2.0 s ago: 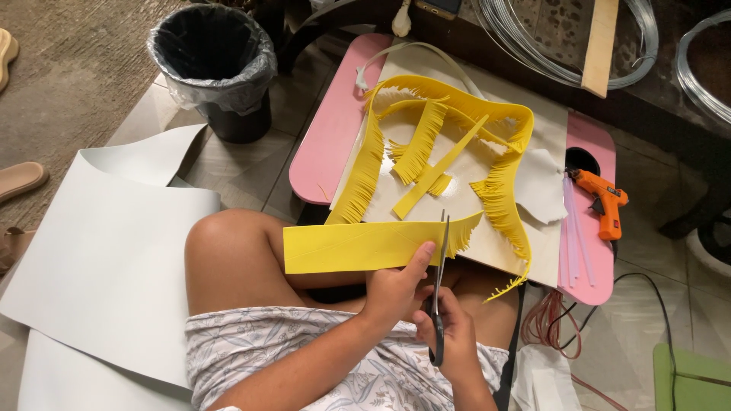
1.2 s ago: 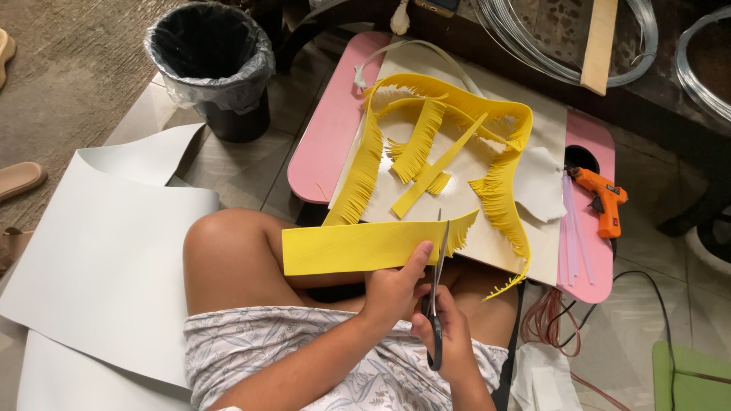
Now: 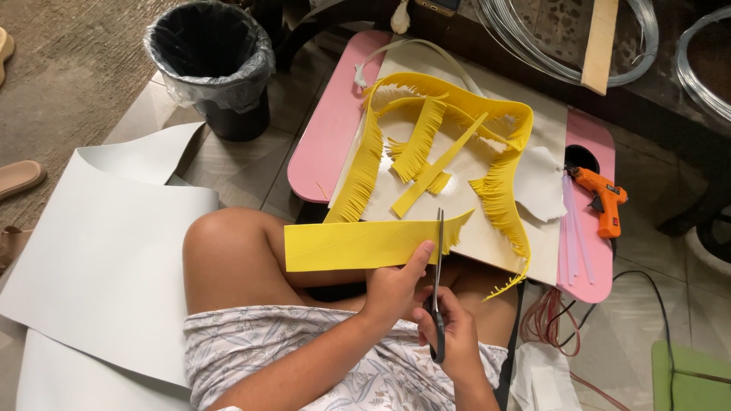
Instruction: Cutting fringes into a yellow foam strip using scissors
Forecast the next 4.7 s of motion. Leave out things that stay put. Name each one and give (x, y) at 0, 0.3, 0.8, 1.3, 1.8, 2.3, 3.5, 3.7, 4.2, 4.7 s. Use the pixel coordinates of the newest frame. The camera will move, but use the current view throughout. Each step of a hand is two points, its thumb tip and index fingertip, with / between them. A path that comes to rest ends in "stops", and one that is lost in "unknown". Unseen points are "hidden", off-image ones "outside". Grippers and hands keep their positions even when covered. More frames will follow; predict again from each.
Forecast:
wide yellow foam strip: (376, 243) (383, 226) (377, 206) (378, 210) (380, 215) (378, 216) (381, 219) (383, 219) (379, 217) (386, 218)
black-handled scissors: (436, 290) (440, 277) (440, 257) (441, 262) (439, 269) stops
left hand: (426, 249)/(424, 256) (429, 232)/(429, 244) (429, 208)/(431, 215) (426, 216)/(425, 221) (428, 220)/(427, 230) (429, 221)/(427, 228) stops
right hand: (415, 315)/(419, 298) (422, 300)/(424, 283) (419, 281)/(425, 264) (420, 285)/(426, 272) (418, 290)/(422, 274) stops

